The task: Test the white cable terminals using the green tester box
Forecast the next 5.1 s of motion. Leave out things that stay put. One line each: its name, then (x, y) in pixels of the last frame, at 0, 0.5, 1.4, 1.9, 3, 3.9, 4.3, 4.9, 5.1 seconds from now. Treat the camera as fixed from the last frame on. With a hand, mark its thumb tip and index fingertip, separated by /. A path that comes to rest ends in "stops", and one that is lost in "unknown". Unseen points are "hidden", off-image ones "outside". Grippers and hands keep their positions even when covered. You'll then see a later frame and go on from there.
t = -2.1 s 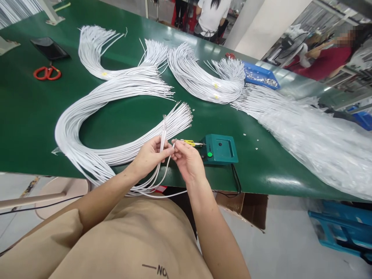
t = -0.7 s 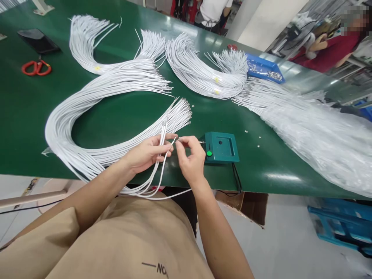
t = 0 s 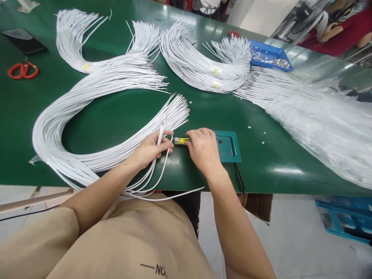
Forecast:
bunch of white cables: (156, 163) (157, 162) (152, 168) (155, 169) (149, 171) (156, 167) (157, 164) (158, 164) (155, 166)
left hand: (175, 143)/(174, 134) (176, 144)/(175, 136) (168, 142)/(169, 143) (169, 157)/(168, 152) (165, 151)/(157, 151) (176, 147)/(176, 136) (177, 145)/(176, 136) (176, 146)/(174, 138) (174, 148)/(172, 136)
right hand: (187, 140)/(185, 137) (196, 140)/(190, 144) (155, 191)/(151, 193) (169, 138)/(172, 144) (172, 139)/(166, 141) (190, 140)/(188, 136) (192, 142)/(190, 143) (180, 145)/(178, 146) (160, 162)/(159, 166)

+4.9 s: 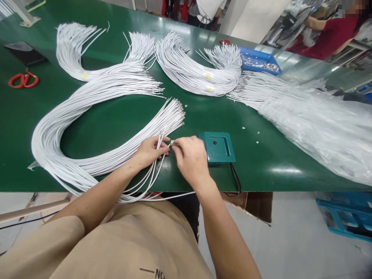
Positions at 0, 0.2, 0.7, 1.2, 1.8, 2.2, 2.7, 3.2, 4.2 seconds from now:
bunch of white cables: (155, 166) (151, 168) (150, 170) (151, 171) (154, 168) (156, 167) (150, 167) (148, 171) (147, 179)
left hand: (172, 148)/(170, 141) (170, 149)/(168, 138) (167, 151)/(167, 137) (168, 149)/(170, 144) (171, 146)/(171, 138) (172, 146)/(171, 139) (167, 146)/(165, 137) (162, 151)/(163, 151) (163, 159)/(162, 145)
right hand: (175, 146)/(174, 147) (157, 164)/(156, 167) (169, 141)/(167, 145) (171, 148)/(169, 151) (187, 146)/(183, 143) (187, 144)/(182, 144) (167, 161)/(161, 156) (152, 188)/(150, 191) (164, 151)/(161, 155)

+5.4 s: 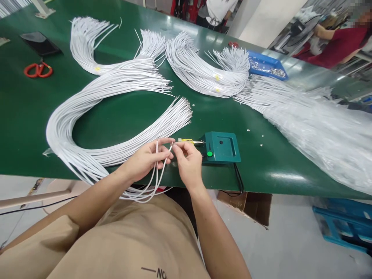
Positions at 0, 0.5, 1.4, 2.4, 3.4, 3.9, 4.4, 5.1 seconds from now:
bunch of white cables: (158, 172) (160, 168) (163, 164) (153, 173) (155, 173) (156, 173) (159, 171) (162, 167)
left hand: (171, 151)/(174, 141) (178, 146)/(177, 138) (178, 146)/(176, 138) (162, 142)/(168, 135) (172, 153)/(171, 156) (172, 154)/(172, 158) (173, 153)/(171, 150) (178, 146)/(179, 137)
right hand: (175, 146)/(171, 149) (193, 142)/(192, 141) (185, 145)/(182, 144) (160, 168)/(160, 171) (174, 147)/(172, 150) (178, 140)/(173, 147) (174, 146)/(172, 145) (193, 141)/(190, 140)

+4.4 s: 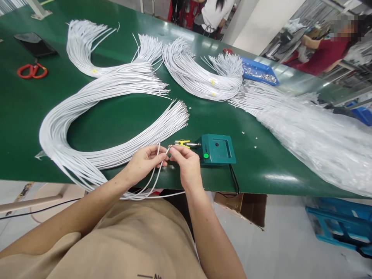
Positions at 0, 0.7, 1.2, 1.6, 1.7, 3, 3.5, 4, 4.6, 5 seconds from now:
bunch of white cables: (156, 173) (161, 168) (162, 164) (162, 164) (162, 164) (154, 178) (156, 179) (160, 176) (167, 170) (167, 166)
left hand: (170, 155)/(168, 152) (175, 148)/(176, 140) (177, 148)/(175, 140) (177, 148)/(174, 140) (175, 149)/(173, 139) (169, 158)/(170, 158) (170, 160)/(171, 162) (170, 156)/(170, 145) (177, 151)/(176, 141) (175, 149)/(175, 140)
right hand: (171, 148)/(170, 147) (190, 143)/(187, 142) (194, 143)/(189, 146) (187, 144)/(184, 143) (172, 156)/(169, 157) (172, 150)/(169, 153) (176, 143)/(169, 151) (173, 149)/(170, 153) (191, 145)/(189, 144) (194, 144)/(189, 146)

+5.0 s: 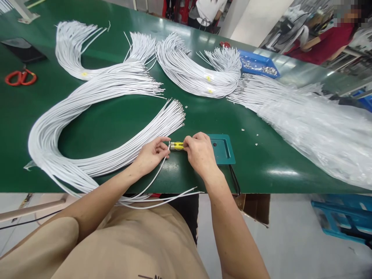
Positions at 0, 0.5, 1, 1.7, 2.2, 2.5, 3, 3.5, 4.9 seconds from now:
bunch of white cables: (159, 172) (159, 172) (153, 176) (107, 237) (107, 237) (107, 237) (107, 237) hidden hidden
bunch of white cables: hidden hidden hidden (116, 155) (108, 139) (119, 141) (103, 126) (161, 184) (153, 171)
left hand: (170, 152)/(170, 141) (171, 153)/(170, 143) (164, 154)/(165, 144) (142, 153)/(138, 135) (137, 134)/(133, 130) (149, 142)/(145, 136) (120, 84)/(130, 86) (181, 171)/(181, 166) (169, 160)/(162, 156)
right hand: (190, 145)/(185, 147) (185, 144)/(182, 139) (149, 180)/(148, 184) (155, 173)/(159, 176) (157, 173)/(160, 177) (157, 174)/(161, 178) (157, 174)/(159, 178) (195, 152)/(185, 157) (169, 152)/(168, 156)

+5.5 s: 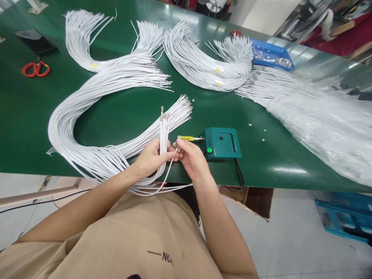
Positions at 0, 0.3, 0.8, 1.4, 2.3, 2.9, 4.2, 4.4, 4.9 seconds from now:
left hand: (178, 153)/(170, 148) (178, 152)/(170, 147) (177, 147)/(174, 137) (177, 144)/(177, 136) (178, 143)/(178, 134) (176, 145)/(175, 138) (174, 146)/(167, 144) stops
right hand: (177, 138)/(175, 145) (180, 142)/(177, 144) (180, 140)/(177, 142) (183, 140)/(182, 138) (196, 137)/(191, 140) (164, 167)/(164, 171) (177, 141)/(178, 146) (181, 135)/(175, 139) (179, 138)/(174, 139)

